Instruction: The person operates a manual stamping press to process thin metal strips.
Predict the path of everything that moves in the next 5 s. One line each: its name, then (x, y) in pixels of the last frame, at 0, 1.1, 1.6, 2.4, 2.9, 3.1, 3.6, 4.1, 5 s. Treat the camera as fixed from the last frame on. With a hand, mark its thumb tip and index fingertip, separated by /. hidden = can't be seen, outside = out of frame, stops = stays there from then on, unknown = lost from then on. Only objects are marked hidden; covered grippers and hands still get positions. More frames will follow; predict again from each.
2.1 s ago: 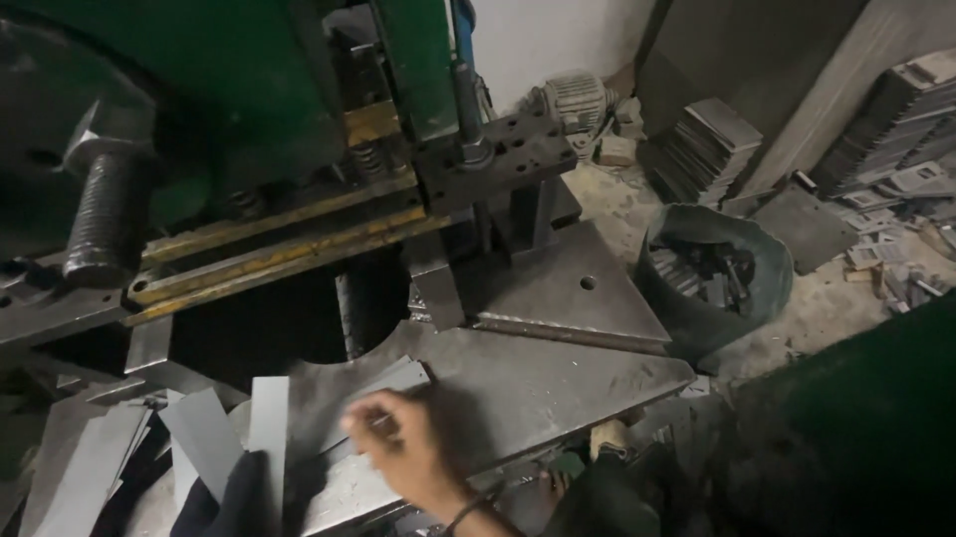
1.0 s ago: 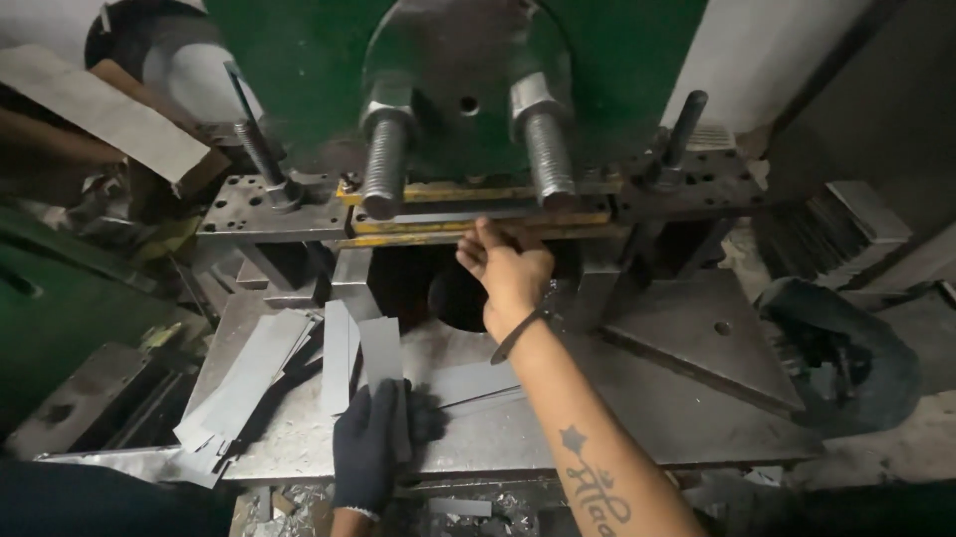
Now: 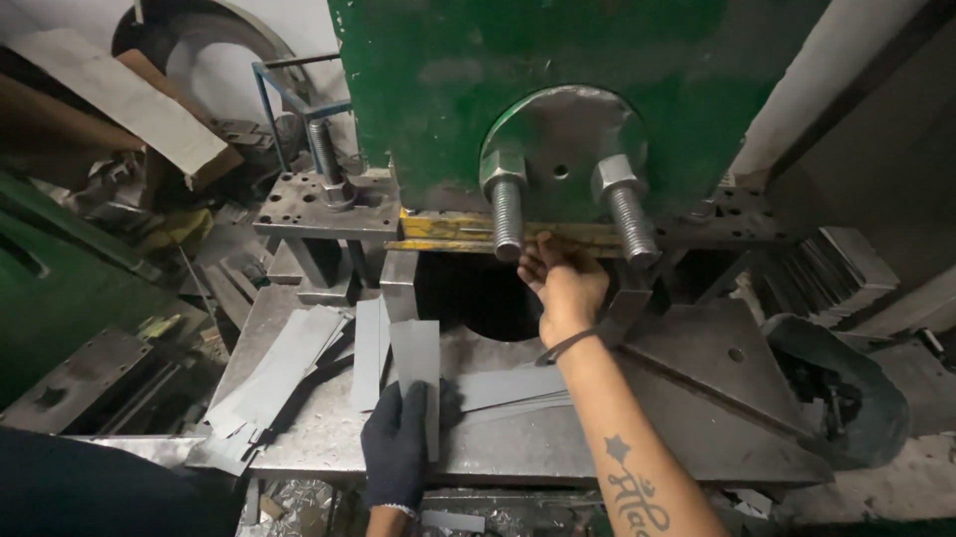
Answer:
thin grey metal strip: (418, 380) (461, 390) (501, 239) (518, 231) (514, 235) (513, 236) (510, 391) stops
thin grey metal strip: hidden (422, 388) (425, 392) (427, 385) (425, 385) (421, 389) (440, 399) (539, 278) (522, 236)
left hand: (420, 390)/(430, 386) (426, 402)/(429, 398) (421, 398)/(428, 396) (423, 395)/(426, 391) (421, 393)/(425, 389) (419, 394)/(424, 391) (435, 401)/(431, 381) (442, 401)/(446, 384) (447, 401)/(448, 389)
right hand: (543, 238)/(545, 238) (473, 379)/(475, 380) (534, 249)/(536, 246) (546, 238)/(549, 242) (546, 241)/(551, 233) (552, 243)/(551, 244) (513, 400)/(513, 412) (540, 297)/(541, 302) (544, 242)/(546, 247)

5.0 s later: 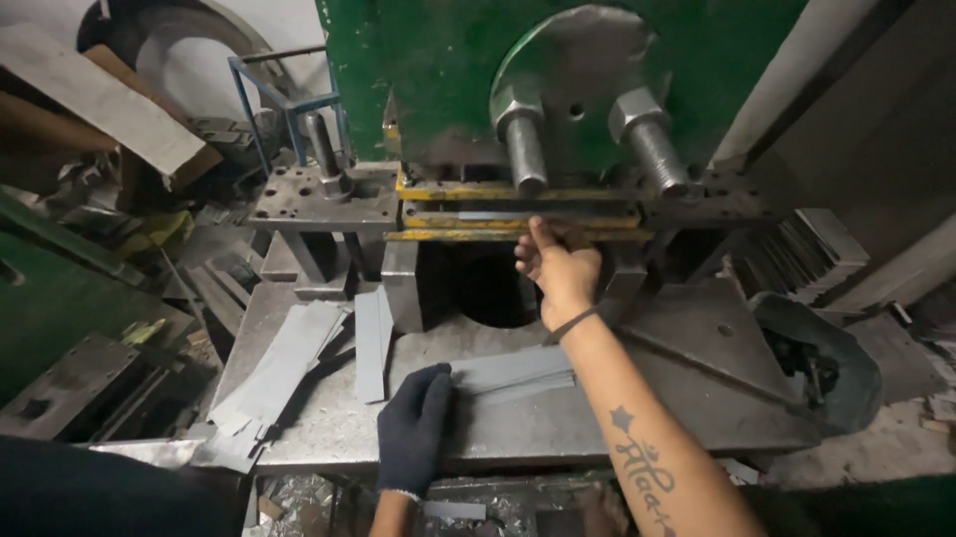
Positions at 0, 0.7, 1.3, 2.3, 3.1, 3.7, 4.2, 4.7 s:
thin grey metal strip: (511, 216) (512, 295) (513, 361) (501, 375) stops
bunch of grey metal strips: hidden hidden hidden hidden (360, 349) (388, 412) (361, 479) (415, 397)
left hand: (443, 383)/(443, 371) (438, 381)/(441, 373) (436, 375)/(438, 376) (387, 344)/(373, 336) (362, 363)/(371, 358) (377, 414)/(413, 401) (359, 446)/(389, 445) (442, 400)/(439, 390)
right hand: (534, 221)/(535, 226) (539, 233)/(540, 224) (531, 369)/(526, 385) (508, 410)/(503, 416) (509, 410)/(504, 416) (508, 414)/(502, 418) (496, 532)/outside (475, 394)/(465, 400)

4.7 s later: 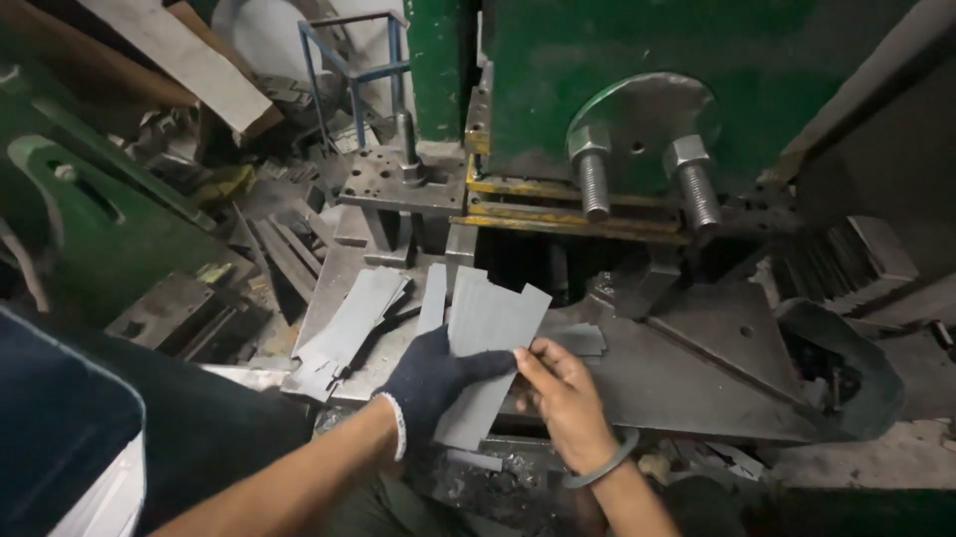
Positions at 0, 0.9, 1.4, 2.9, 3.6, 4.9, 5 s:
bunch of grey metal strips: (475, 351) (445, 317) (445, 326) (450, 330) (437, 323) (443, 325) (445, 328)
thin grey metal strip: (505, 358) (558, 215) (559, 215) (547, 344) stops
left hand: (500, 354)/(494, 347) (464, 303)/(471, 313) (454, 312)/(472, 316) (466, 333)/(467, 321) (456, 316)/(461, 315) (454, 314)/(468, 320) (453, 314)/(468, 320)
right hand: (525, 353)/(515, 358) (580, 222)/(582, 224) (584, 219)/(586, 222) (553, 360)/(550, 370) (570, 225)/(574, 219) (593, 221)/(586, 213) (592, 210)/(586, 208)

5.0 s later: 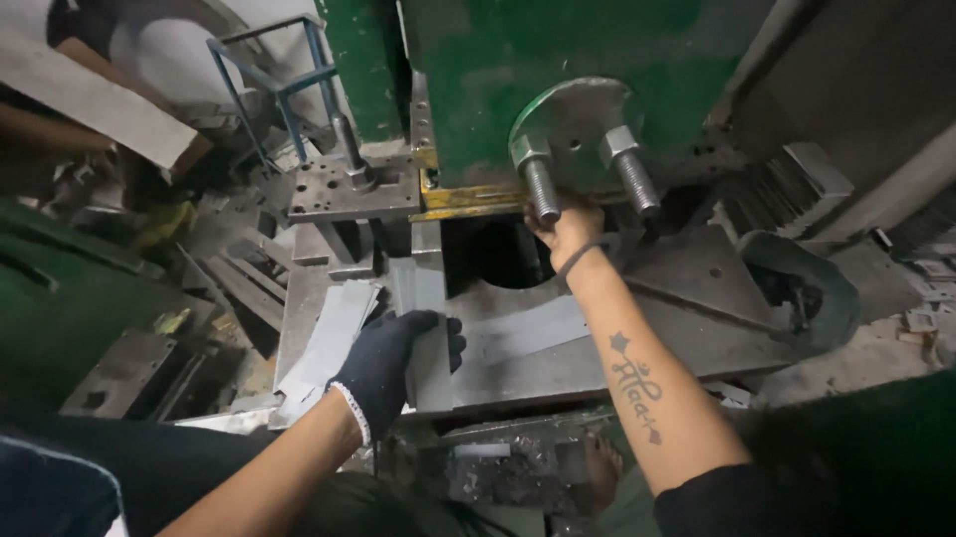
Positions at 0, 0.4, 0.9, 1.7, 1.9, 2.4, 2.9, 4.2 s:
bunch of grey metal strips: (424, 331) (419, 324) (435, 330) (418, 330) (418, 332) (419, 331) (421, 338) (444, 346)
thin grey metal strip: hidden (541, 319) (520, 325) (520, 325) (520, 325) (520, 325) (520, 325) hidden
thin grey metal strip: hidden hidden (460, 353) (505, 198) (506, 193) (514, 186) (518, 188) (510, 325)
left hand: (431, 316)/(447, 319) (422, 317)/(442, 315) (463, 335)/(461, 328) (434, 318)/(443, 318) (436, 318)/(444, 319) (434, 319)/(444, 323) (432, 317)/(445, 324) (467, 341)/(463, 337)
right hand: (553, 187)/(547, 186) (559, 323)/(555, 328) (513, 339)/(506, 349) (532, 202)/(540, 198) (538, 200)/(544, 195) (542, 194)/(548, 191) (543, 193)/(547, 194) (506, 345)/(502, 354)

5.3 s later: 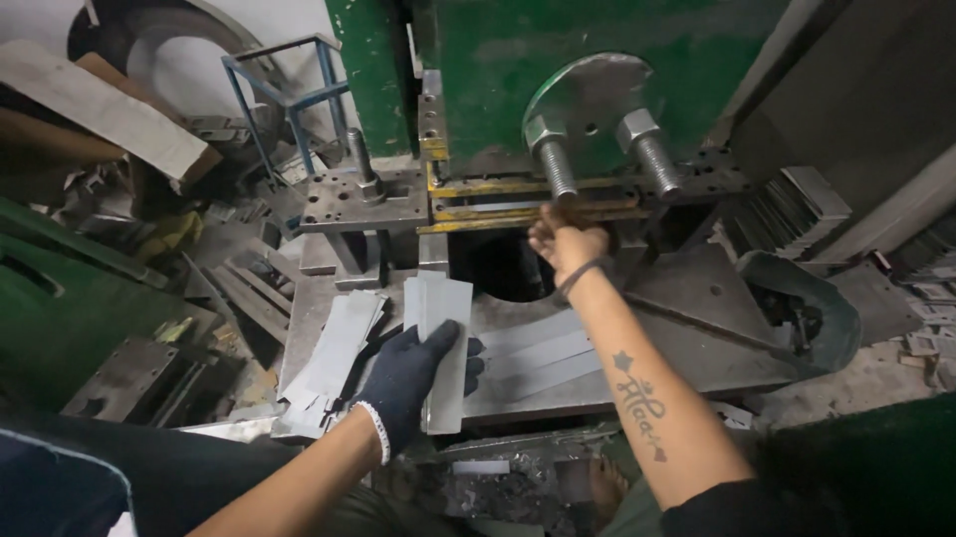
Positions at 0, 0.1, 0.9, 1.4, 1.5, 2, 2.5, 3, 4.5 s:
thin grey metal strip: (523, 206) (526, 206) (528, 203) (529, 211) (530, 212) (556, 379) hidden hidden hidden
thin grey metal strip: hidden hidden hidden hidden hidden (471, 358) (513, 298) (522, 207) (564, 319)
left hand: (451, 327)/(464, 335) (451, 327)/(464, 336) (455, 326)/(468, 336) (455, 330)/(468, 339) (455, 330)/(468, 338) (469, 340)/(471, 343) (459, 334)/(463, 342) (459, 334)/(465, 343) (471, 344)/(470, 342)
right hand: (545, 210)/(546, 212) (549, 209)/(552, 214) (555, 205)/(555, 219) (561, 216)/(562, 215) (563, 221)/(565, 224) (573, 384)/(575, 389) (526, 294)/(526, 297) (549, 224)/(547, 215) (576, 329)/(571, 333)

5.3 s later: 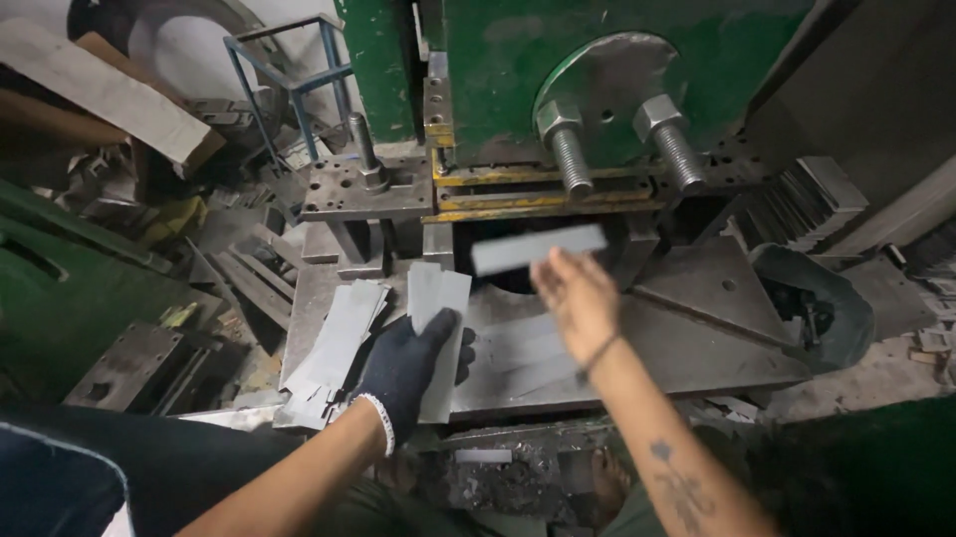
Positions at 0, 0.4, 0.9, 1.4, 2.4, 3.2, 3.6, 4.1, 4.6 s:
thin grey metal strip: (538, 249) (525, 197) (526, 195) (528, 196) (554, 250) hidden hidden hidden hidden
thin grey metal strip: hidden (449, 348) (454, 351) (450, 358) (461, 346) (528, 275) (523, 194) stops
left hand: (452, 318)/(462, 332) (453, 318)/(461, 330) (459, 321)/(468, 335) (451, 325)/(466, 337) (461, 338)/(465, 334) (464, 328)/(467, 332) (455, 319)/(461, 330) stops
right hand: (551, 255)/(550, 259) (553, 214)/(554, 205) (546, 202)/(549, 203) (550, 200)/(553, 202) (571, 258)/(568, 260) (544, 274)/(545, 276) (547, 206)/(549, 202) (556, 199)/(556, 202) (555, 199)/(556, 204)

